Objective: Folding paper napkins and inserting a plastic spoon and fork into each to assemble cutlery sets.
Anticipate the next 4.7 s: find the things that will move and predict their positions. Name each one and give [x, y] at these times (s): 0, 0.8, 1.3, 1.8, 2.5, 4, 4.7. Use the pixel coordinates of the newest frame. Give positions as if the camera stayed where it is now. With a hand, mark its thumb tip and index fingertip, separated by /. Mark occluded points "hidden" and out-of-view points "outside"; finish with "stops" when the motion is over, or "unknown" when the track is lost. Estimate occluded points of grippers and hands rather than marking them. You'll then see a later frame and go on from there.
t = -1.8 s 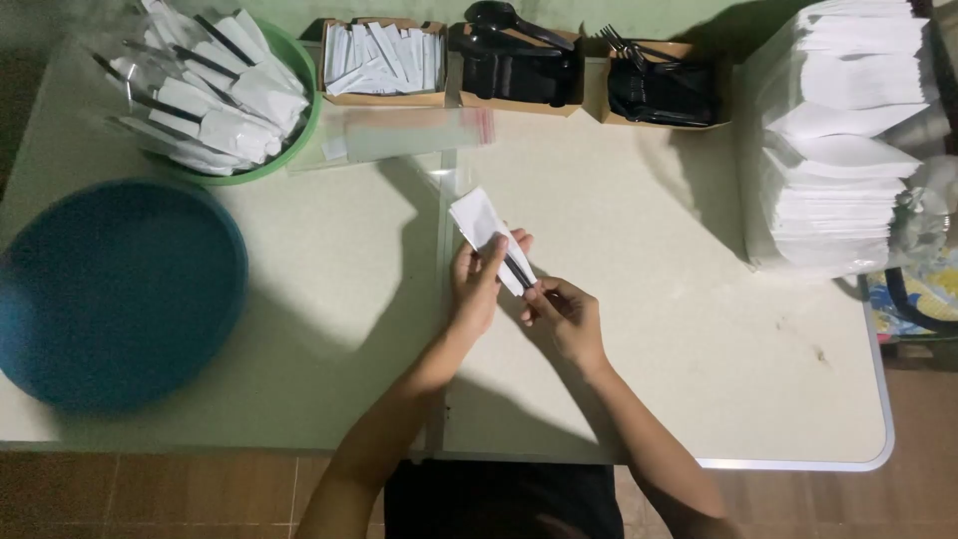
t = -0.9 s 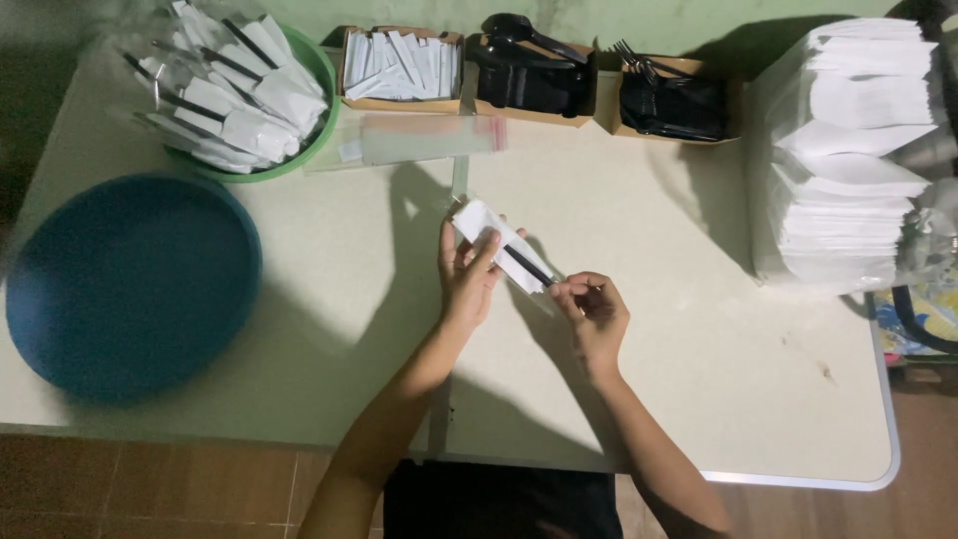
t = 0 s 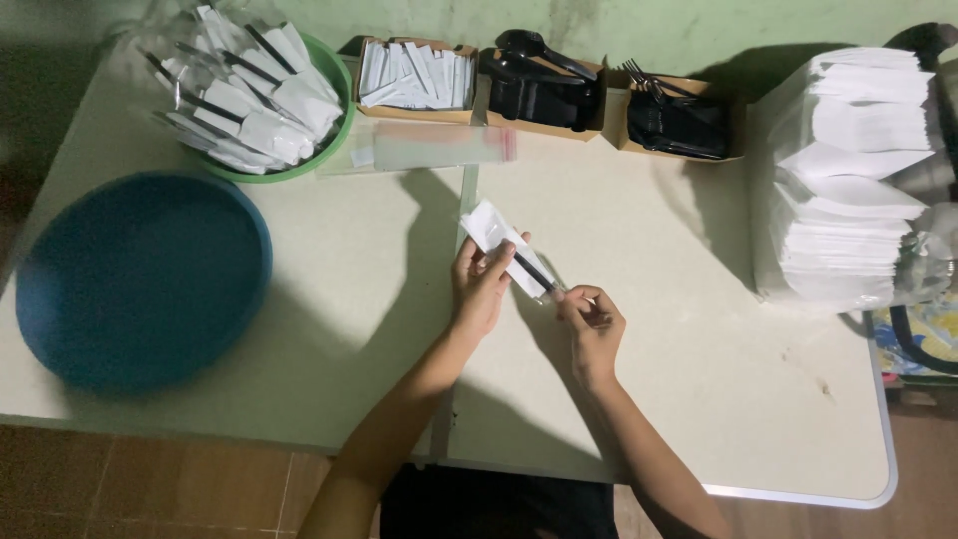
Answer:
napkin-wrapped black cutlery set in clear sleeve: [507, 252] [468, 241] [467, 240] [474, 240] [520, 266] [531, 268] [540, 276]
small white paper-wrapped toothpick: hidden hidden [443, 78] [450, 77] [588, 321] [560, 290] hidden
left hand: [515, 246]/[504, 228] [500, 231]/[480, 227] [492, 228]/[466, 225] [493, 228]/[472, 223] [532, 262]/[515, 243] [558, 280]/[533, 245] [558, 290]/[545, 266]
right hand: [553, 295]/[564, 296] [455, 93]/[458, 86] [440, 82]/[457, 83] [468, 103]/[471, 95] [611, 343]/[610, 342] [570, 309]/[596, 301] [576, 308]/[580, 311]

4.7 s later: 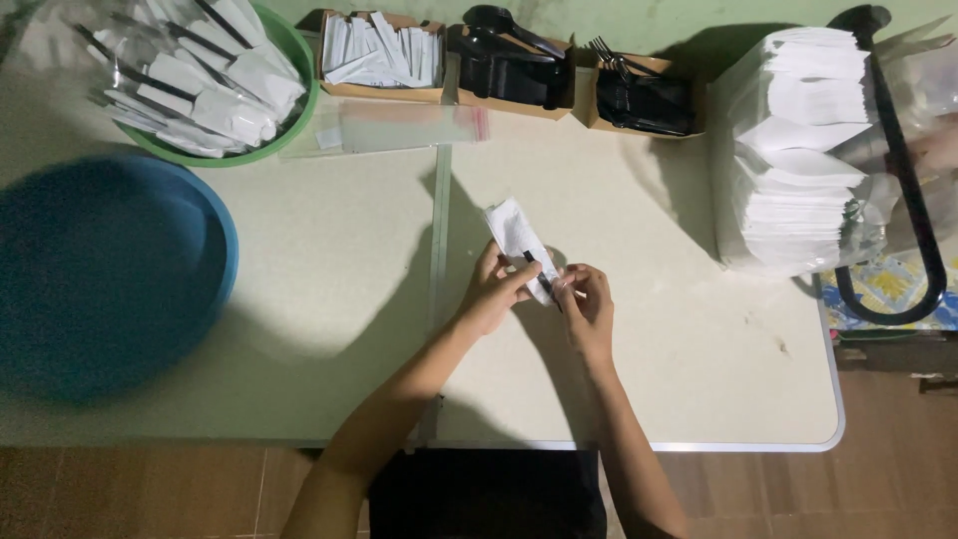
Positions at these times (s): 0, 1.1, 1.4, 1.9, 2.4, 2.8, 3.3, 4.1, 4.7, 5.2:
napkin-wrapped black cutlery set in clear sleeve: [522, 252] [513, 219] [519, 227] [535, 238] [439, 186] [150, 45] hidden hidden hidden hidden
thin adhesive backing strip: hidden hidden [569, 257] [576, 258] [584, 259] [589, 259] [593, 244] hidden hidden hidden
left hand: [543, 263]/[527, 241] [535, 268]/[535, 261] [541, 272]/[539, 264] [552, 287]/[563, 279] [413, 165]/[413, 161] [135, 13]/[125, 29] [139, 22]/[91, 23] [529, 296]/[531, 296] stops
right hand: [559, 281]/[563, 285] [553, 279]/[552, 264] [561, 272]/[556, 278] [574, 274]/[569, 273] [610, 270]/[588, 248] [599, 258]/[588, 246] [602, 248]/[593, 240] [798, 146]/[809, 122] [824, 119]/[815, 130] [875, 91]/[876, 89]

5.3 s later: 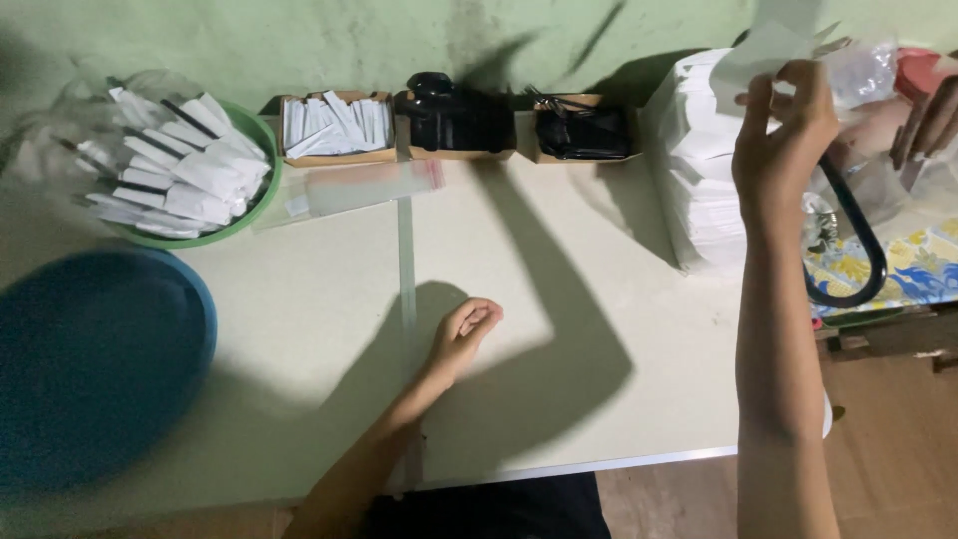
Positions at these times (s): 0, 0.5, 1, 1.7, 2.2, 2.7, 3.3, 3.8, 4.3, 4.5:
white paper napkin: [768, 52] [466, 262] [485, 307] [498, 288] [497, 291] [508, 301] [495, 307] [497, 324] stops
left hand: [495, 315]/[499, 314] [454, 272]/[453, 268] [491, 292]/[480, 287] [468, 288]/[457, 283] [471, 288]/[463, 267] [472, 301]/[474, 292] [461, 279]/[461, 286] [460, 287]/[452, 294] [461, 288]/[445, 290] [482, 302]/[482, 279]
right hand: [772, 74]/[769, 81] [485, 334]/[484, 333] [475, 317]/[494, 289] [518, 280]/[519, 280] [527, 280]/[540, 255] [552, 292]/[558, 292] [543, 261]/[538, 275] [527, 263]/[528, 272] stops

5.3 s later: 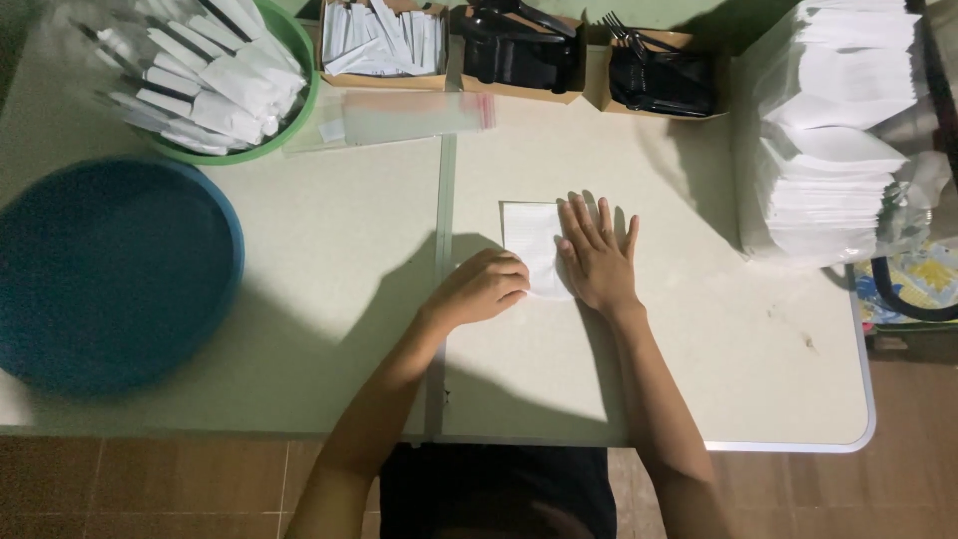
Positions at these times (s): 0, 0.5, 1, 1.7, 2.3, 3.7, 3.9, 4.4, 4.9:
white paper napkin: [539, 250] [534, 240] [535, 277] [534, 276] [537, 275] [549, 264] [556, 268] [594, 206] [552, 211]
left hand: [526, 295]/[526, 294] [516, 276]/[515, 277] [503, 266]/[497, 269] [496, 247]/[491, 259] [502, 249]/[499, 233] [562, 315]/[559, 273] [561, 316]/[556, 282] [534, 261]/[540, 235] [513, 257]/[515, 254]
right hand: [560, 239]/[564, 204] [581, 284]/[579, 254] [575, 250]/[575, 243] [572, 241]/[580, 242] [570, 239]/[588, 225] [571, 248]/[592, 225] [567, 262]/[592, 235] [569, 248]/[564, 251] [547, 260]/[544, 254]

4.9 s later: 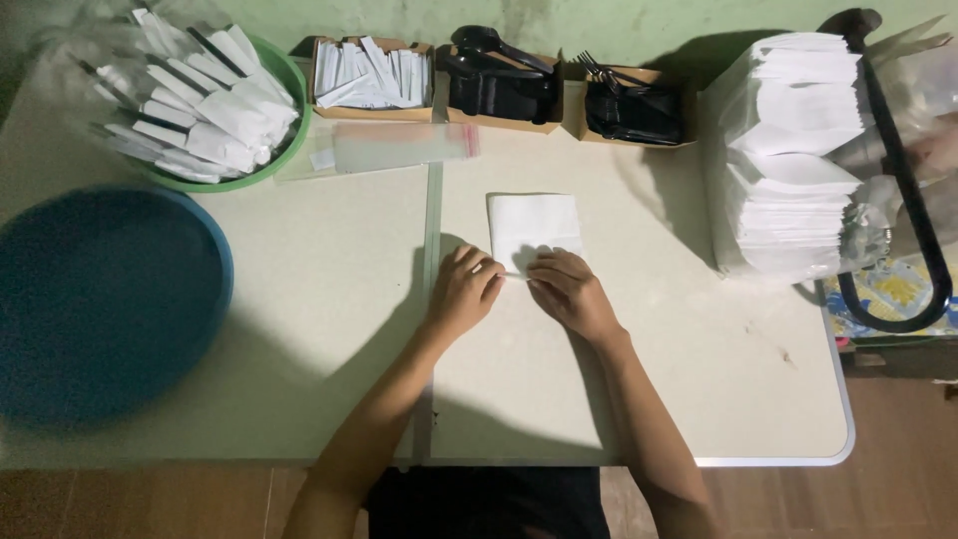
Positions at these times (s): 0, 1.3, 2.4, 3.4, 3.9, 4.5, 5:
white paper napkin: [534, 235] [528, 239] [530, 239] [514, 286] [520, 291] [517, 299] [520, 300]
left hand: [498, 280]/[500, 277] [493, 271]/[483, 277] [490, 273]/[500, 274] [475, 268]/[471, 264] [488, 274]/[487, 244] [493, 273]/[494, 255] [490, 272]/[495, 256]
right hand: [530, 281]/[528, 276] [556, 273]/[568, 262] [556, 276]/[586, 253] [522, 321]/[515, 334] [523, 316]/[516, 315] [528, 277]/[529, 248] [517, 273]/[525, 250]

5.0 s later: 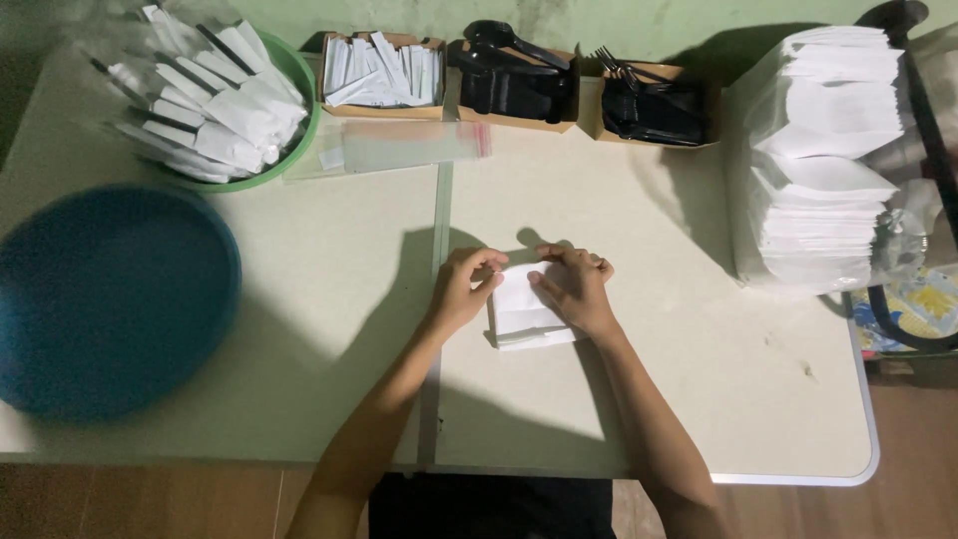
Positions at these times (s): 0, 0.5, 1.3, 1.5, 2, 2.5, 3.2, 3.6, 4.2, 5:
white paper napkin: [531, 305] [530, 307] [530, 309] [530, 311] [534, 313] [545, 313] [541, 316] [531, 277] [533, 264] [533, 300]
left hand: [501, 275]/[507, 259] [500, 279]/[505, 270] [495, 273]/[509, 276] [491, 280]/[509, 284] [510, 287]/[505, 296] [515, 288]/[530, 280] [509, 297]/[531, 288] [502, 280]/[511, 262] [515, 302]/[510, 306] [525, 286]/[522, 289]
right hand: [528, 278]/[537, 254] [538, 279]/[535, 273] [544, 280]/[536, 277] [543, 282]/[535, 283] [547, 282]/[534, 285] [568, 277]/[560, 269] [570, 288]/[544, 282] [540, 319]/[535, 309] [533, 315]/[531, 300] [548, 288]/[545, 289]

